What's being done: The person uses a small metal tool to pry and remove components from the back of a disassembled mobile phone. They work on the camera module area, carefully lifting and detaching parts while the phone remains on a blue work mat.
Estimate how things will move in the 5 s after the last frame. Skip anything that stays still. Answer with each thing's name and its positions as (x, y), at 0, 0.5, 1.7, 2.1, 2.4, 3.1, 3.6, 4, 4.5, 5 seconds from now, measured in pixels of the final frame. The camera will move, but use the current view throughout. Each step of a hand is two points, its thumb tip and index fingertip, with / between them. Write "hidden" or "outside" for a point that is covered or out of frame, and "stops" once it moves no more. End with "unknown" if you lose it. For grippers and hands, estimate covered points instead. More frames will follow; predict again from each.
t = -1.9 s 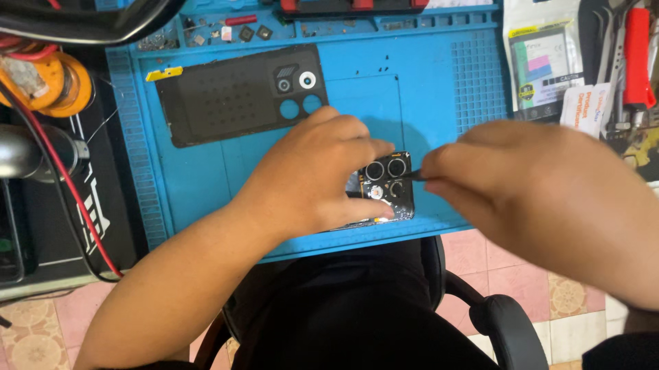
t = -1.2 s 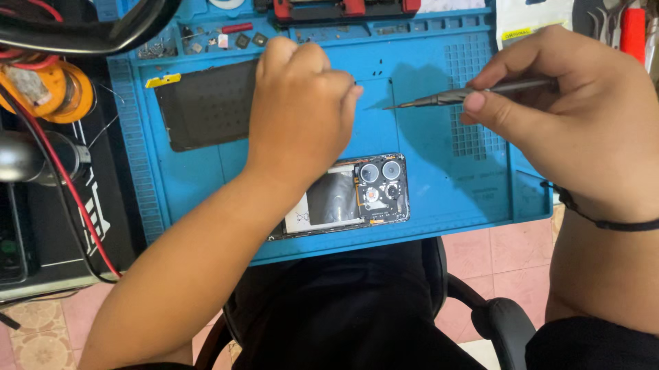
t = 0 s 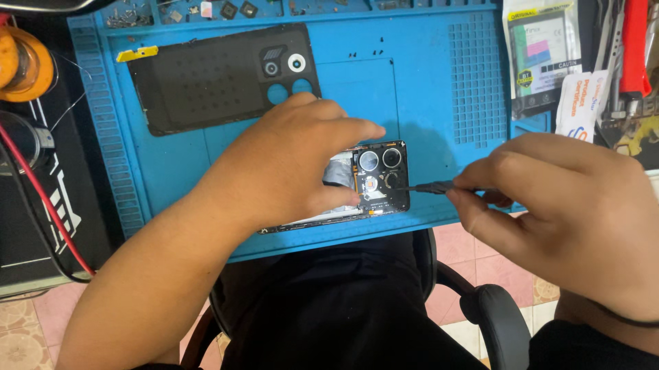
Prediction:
metal precision screwdriver: (451, 187) (408, 179) (388, 180) (403, 183) (465, 137) (452, 161) (441, 165) stops
left hand: (351, 204)/(376, 133) (352, 203)/(377, 134) (354, 205)/(381, 132) (354, 201)/(376, 138) (369, 167)/(370, 153) (361, 150)/(366, 120) (348, 166)/(370, 129) (348, 196)/(375, 164) (344, 194)/(368, 165) (345, 199)/(368, 166)
right hand: (451, 190)/(470, 181) (415, 191)/(429, 178) (422, 207)/(401, 168) (444, 196)/(429, 179) (469, 149)/(479, 126) (451, 169)/(461, 151) (441, 173)/(451, 155) stops

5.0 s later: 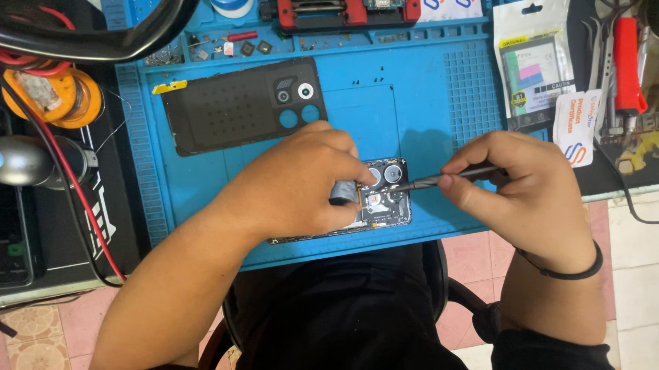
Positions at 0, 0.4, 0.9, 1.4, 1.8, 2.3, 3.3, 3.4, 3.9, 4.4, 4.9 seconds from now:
metal precision screwdriver: (439, 180) (438, 182) (438, 182) (441, 180) (483, 181) (492, 190) (447, 226) (433, 227) (414, 223) hidden hidden
left hand: (350, 214)/(372, 182) (352, 212)/(371, 181) (356, 211)/(369, 183) (358, 207)/(377, 179) (375, 208)/(416, 161) (383, 204)/(415, 176) (321, 77)/(359, 21) (319, 87)/(354, 34) (355, 201)/(366, 175) (349, 217)/(353, 202) (357, 241)/(356, 213)
right hand: (445, 187)/(454, 172) (446, 186)/(454, 171) (446, 186)/(456, 173) (450, 185)/(459, 172) (494, 180)/(505, 174) (507, 191)/(518, 190) (453, 233)/(463, 223) (442, 234)/(450, 226) (429, 228)/(434, 221) (417, 263)/(402, 249) (423, 245)/(405, 212)

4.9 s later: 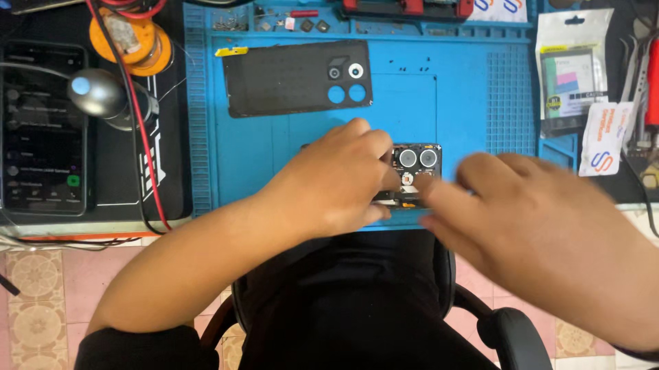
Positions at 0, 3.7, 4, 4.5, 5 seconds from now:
metal precision screwdriver: hidden hidden (501, 197) (482, 208) hidden
left hand: (384, 220)/(385, 194) (412, 195)/(432, 134) (407, 211)/(422, 120) (407, 215)/(421, 130) (407, 218)/(423, 132)
right hand: (450, 227)/(436, 194) (487, 182)/(494, 167) (512, 208)/(520, 194) (497, 224)/(505, 210) (520, 254)/(473, 199)

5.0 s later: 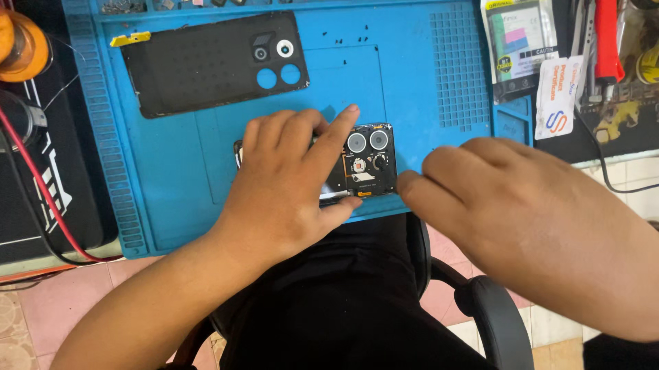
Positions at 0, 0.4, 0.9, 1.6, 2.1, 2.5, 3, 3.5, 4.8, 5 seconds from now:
metal precision screwdriver: hidden hidden hidden (484, 128) (491, 140) (440, 186) (422, 187) hidden (482, 134) (476, 136)
left hand: (355, 205)/(354, 113) (355, 214)/(356, 119) (374, 228)/(378, 165) (386, 156)/(375, 147) (343, 50)/(343, 41) (363, 201)/(390, 103) (350, 206)/(372, 112) (351, 209)/(369, 110) (358, 101)/(343, 91) (347, 44)/(352, 27)
right hand: (467, 228)/(414, 178) (441, 208)/(403, 171) (426, 225)/(416, 175) (487, 145)/(501, 120) (494, 152)/(509, 133) (459, 205)/(466, 191) (443, 209)/(455, 194) (449, 214)/(416, 173) (485, 145)/(499, 126) (477, 148)/(493, 130)

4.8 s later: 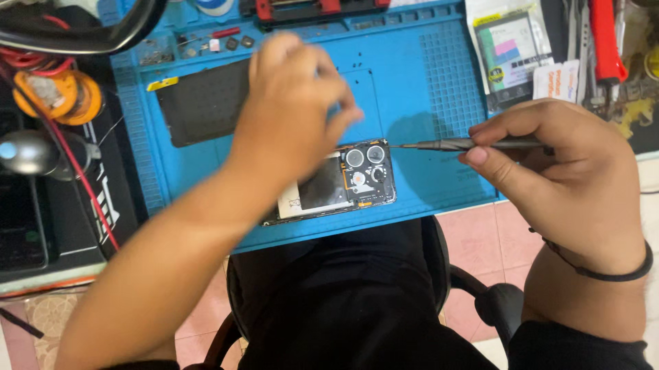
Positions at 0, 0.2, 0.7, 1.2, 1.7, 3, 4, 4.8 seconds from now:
metal precision screwdriver: (468, 145) (464, 147) (423, 160) (281, 140) hidden (306, 124) (365, 114) (277, 146)
left hand: (356, 121)/(342, 113) (346, 70)/(349, 56) (302, 227)/(272, 143) (296, 228)/(219, 132) (296, 226)/(216, 133) (270, 176)/(219, 99) (277, 195)/(208, 104) (288, 228)/(191, 141)
right hand: (471, 156)/(484, 138) (466, 158)/(480, 141) (410, 166)/(426, 153) (282, 148)/(282, 135) (261, 156)/(279, 139) (317, 133)/(312, 115) (363, 116)/(373, 99) (244, 173)/(222, 149)

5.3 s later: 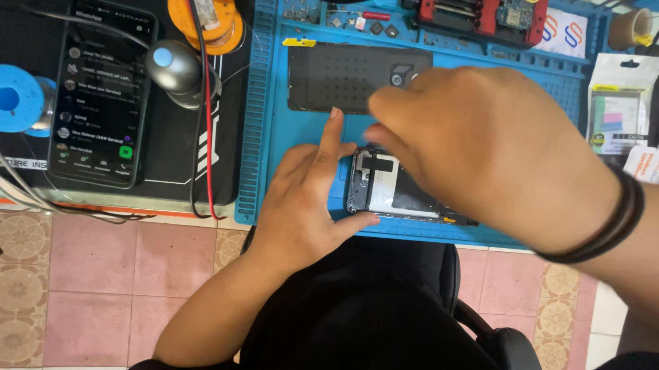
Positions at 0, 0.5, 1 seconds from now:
metal precision screwdriver: (369, 147) (426, 129) (424, 140)
left hand: (373, 223)/(332, 112) (372, 204)/(332, 108) (354, 158)/(345, 90)
right hand: (392, 151)/(386, 123) (433, 143)/(434, 122) (428, 150)/(437, 132)

